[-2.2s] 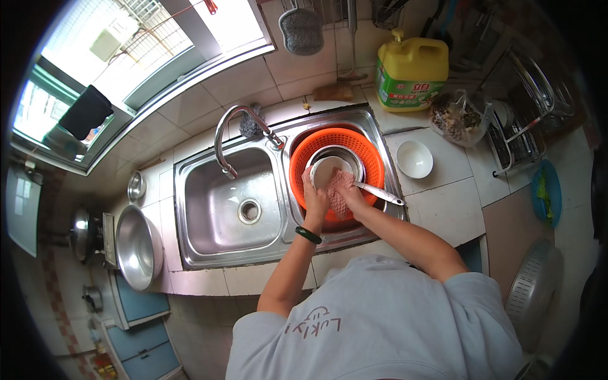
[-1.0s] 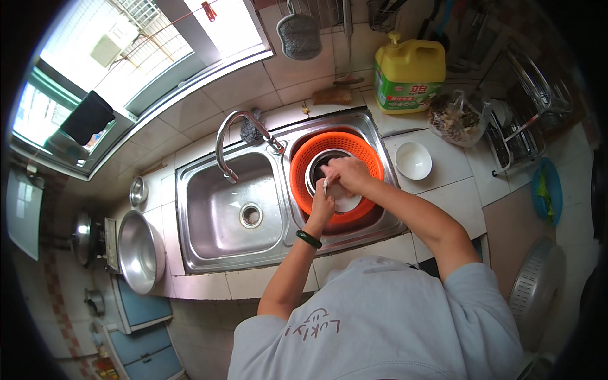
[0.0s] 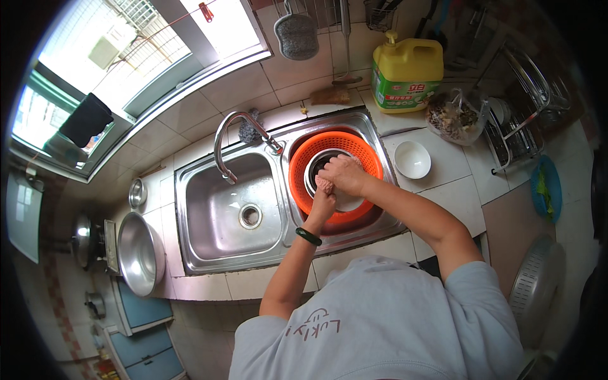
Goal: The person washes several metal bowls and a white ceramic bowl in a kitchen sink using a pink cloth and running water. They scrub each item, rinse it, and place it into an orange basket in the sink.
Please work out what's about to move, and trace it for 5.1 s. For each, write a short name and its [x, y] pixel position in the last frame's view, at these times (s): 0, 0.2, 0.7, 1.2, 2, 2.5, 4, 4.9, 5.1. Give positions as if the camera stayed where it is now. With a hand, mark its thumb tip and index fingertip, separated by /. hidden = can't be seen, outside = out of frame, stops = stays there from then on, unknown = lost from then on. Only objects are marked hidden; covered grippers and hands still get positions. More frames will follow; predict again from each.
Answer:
white ceramic bowl with teal pattern: [344, 192] [335, 187] [336, 187] [333, 187] [331, 183] [340, 191] [328, 176] stops
pink cloth: [327, 182] [336, 175] [343, 189] [342, 187] [340, 184] [332, 176] [337, 196] [330, 178] [326, 183]
left hand: [332, 193]/[335, 175] [320, 193]/[318, 176] [324, 194]/[321, 177] [318, 195]/[315, 174] [319, 193]/[315, 173] [327, 196]/[326, 171] [317, 186]/[309, 171] [317, 174]/[318, 167] [312, 171]/[318, 165]
right hand: [327, 177]/[329, 175] [341, 171]/[340, 166] [337, 176]/[334, 172] [337, 174]/[333, 170] [334, 172]/[333, 165] [336, 174]/[331, 171] [331, 188]/[332, 179] [335, 183]/[331, 179] [329, 191]/[325, 189]

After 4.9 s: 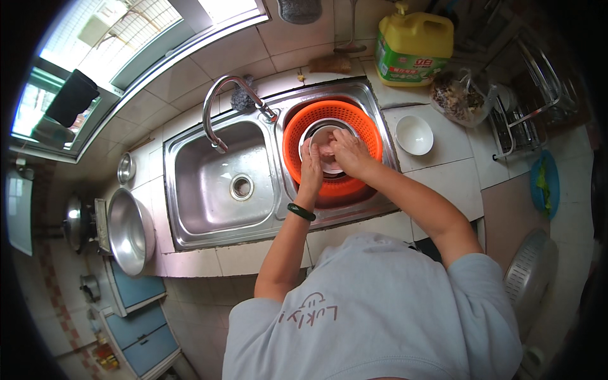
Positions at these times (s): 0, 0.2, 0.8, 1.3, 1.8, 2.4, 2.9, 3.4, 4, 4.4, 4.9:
white ceramic bowl with teal pattern: [327, 145] [327, 144] [326, 144] [328, 147] [316, 143] [330, 145] [323, 148] [323, 149] [355, 130] [413, 128] [416, 133]
pink cloth: [327, 149] [322, 154] [322, 151] [324, 165] [355, 126] [350, 152] [330, 139] [344, 147] [346, 175] [358, 183] [368, 153]
left hand: [313, 145]/[315, 137] [309, 141]/[315, 135] [308, 143]/[313, 136] [310, 141]/[318, 137] [318, 150]/[314, 143] [339, 151]/[344, 148] [333, 153]/[334, 147] [333, 155]/[331, 148] [344, 140]/[341, 122] [394, 121]/[392, 115] [336, 131]/[336, 131]
right hand: [331, 154]/[328, 150] [325, 162]/[322, 161] [327, 153]/[325, 151] [322, 167]/[325, 167] [358, 135]/[350, 120] [351, 127]/[335, 129] [325, 146]/[325, 127] [341, 137]/[331, 136] [340, 155]/[335, 159] [348, 157]/[343, 163] [368, 143]/[364, 139]

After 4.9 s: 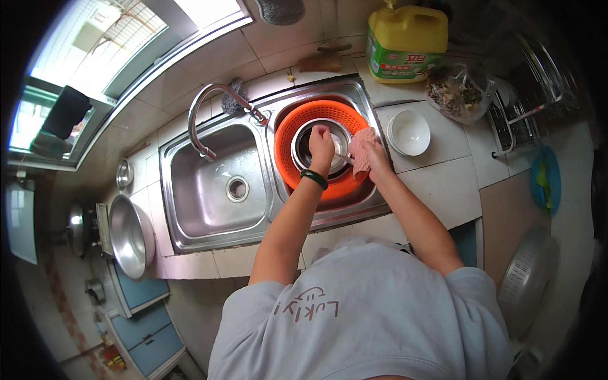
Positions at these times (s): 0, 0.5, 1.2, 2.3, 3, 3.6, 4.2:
pink cloth: [362, 152] [359, 153] [345, 145] [328, 155] [325, 128] [319, 131] [338, 135]
steel ladle: [346, 160] [342, 160] [317, 164] [321, 167] [320, 161] [323, 164] [321, 167]
left hand: [329, 130]/[328, 130] [336, 151]/[340, 151] [319, 163]/[323, 159] [323, 168]/[328, 162] [324, 166]/[322, 158] [325, 175]/[321, 165] [324, 174]/[322, 165]
right hand: [361, 142]/[358, 137] [358, 144]/[354, 141] [343, 143]/[341, 132] [324, 147]/[318, 145] [334, 136]/[324, 129] [322, 139]/[314, 133] [333, 132]/[332, 127]

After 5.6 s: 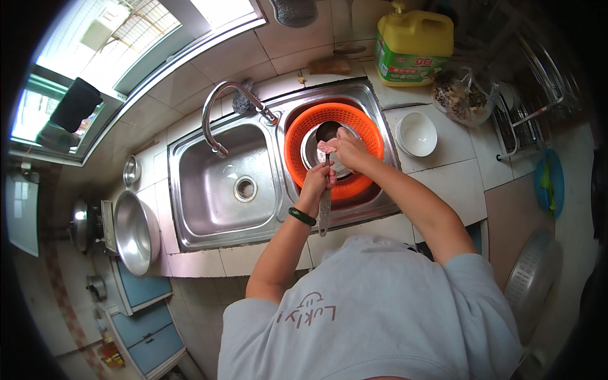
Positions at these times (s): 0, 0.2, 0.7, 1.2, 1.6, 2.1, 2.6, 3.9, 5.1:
pink cloth: [329, 147] [339, 158] [364, 157] [367, 154] [364, 150] [366, 149] [367, 148] [332, 172] [333, 161]
steel ladle: [327, 163] [331, 166] [361, 152] [374, 161] [370, 153] [371, 155] [364, 144] [342, 160] [376, 185]
left hand: [328, 166]/[334, 162] [332, 162]/[338, 160] [325, 159]/[315, 145] [317, 158]/[310, 154] [316, 161]/[307, 153] [303, 151]/[302, 149] [305, 152]/[301, 148] [314, 159]/[305, 148] [311, 171]/[305, 150]
right hand: [330, 146]/[331, 149] [330, 151]/[330, 150] [348, 148]/[355, 145] [359, 141]/[362, 143] [358, 134]/[355, 139] [358, 129]/[366, 126] [358, 137]/[366, 127] [332, 183]/[333, 178] [333, 174]/[331, 175]

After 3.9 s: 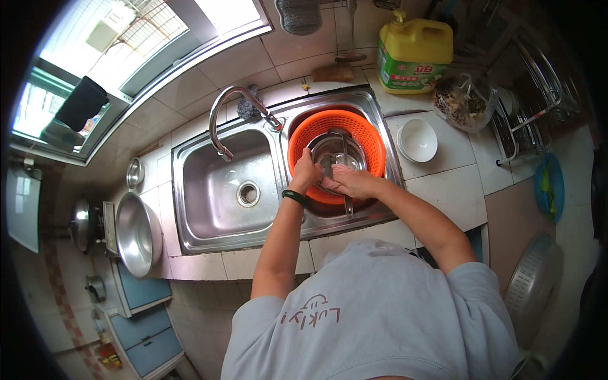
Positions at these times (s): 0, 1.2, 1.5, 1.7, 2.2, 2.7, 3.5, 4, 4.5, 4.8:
pink cloth: [334, 178] [335, 167] [337, 143] [322, 157] [324, 143] [322, 150] [340, 158] [319, 160] [339, 164] [330, 152]
steel ladle: [345, 166] [377, 191] stops
stainless steel bowl: [336, 161] [331, 162] [339, 164] [340, 163] [330, 159] [341, 169] [323, 157] [341, 173] [318, 153] [342, 168]
left hand: [316, 165]/[308, 154] [314, 177]/[308, 156] [322, 178]/[317, 158] [324, 177]/[316, 156] [316, 175]/[305, 149] [321, 179]/[315, 153] [307, 175]/[295, 151] [318, 181]/[311, 154] [304, 173]/[290, 149] [322, 181]/[315, 158]
right hand: [334, 189]/[336, 184] [335, 180]/[334, 181] [332, 160]/[330, 149] [322, 172]/[315, 157] [334, 149]/[328, 142] [326, 146]/[323, 139] [335, 157]/[336, 146] [323, 153]/[320, 145] [332, 161]/[337, 148] [332, 150]/[331, 146]

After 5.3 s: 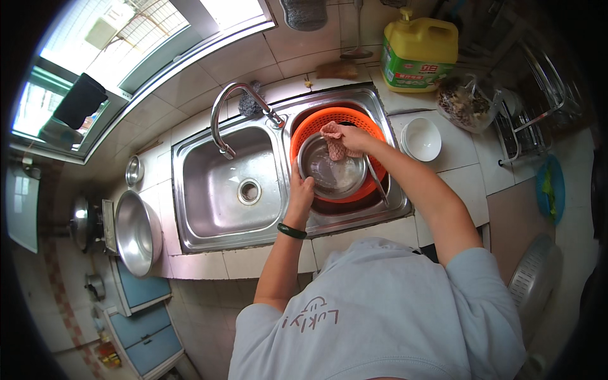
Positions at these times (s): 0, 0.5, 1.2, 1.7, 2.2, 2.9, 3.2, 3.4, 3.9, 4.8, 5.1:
pink cloth: [333, 141] [337, 157] [323, 139] [337, 148] [322, 133] [333, 147] [317, 127] [330, 138] [334, 149] [335, 157] [334, 154]
stainless steel bowl: [332, 166] [321, 152] [331, 159] [316, 142] [331, 158] [324, 145] [336, 155] [330, 155] [323, 147] [322, 147] [317, 143]
left hand: [311, 179]/[302, 154] [307, 172]/[291, 150] [312, 174]/[298, 150] [313, 166]/[297, 153] [311, 174]/[313, 164] [315, 168]/[302, 150] [323, 171]/[317, 153] [318, 171]/[308, 151] [315, 170]/[305, 151] [315, 170]/[300, 154] [311, 170]/[301, 155]
right hand: [330, 137]/[324, 134] [333, 160]/[336, 140] [331, 137]/[328, 127] [337, 148]/[333, 131] [335, 133]/[329, 127] [330, 143]/[338, 131] [325, 130]/[320, 117] [324, 132]/[317, 118] [331, 142]/[339, 134] [330, 152]/[332, 144] [332, 148]/[331, 142]

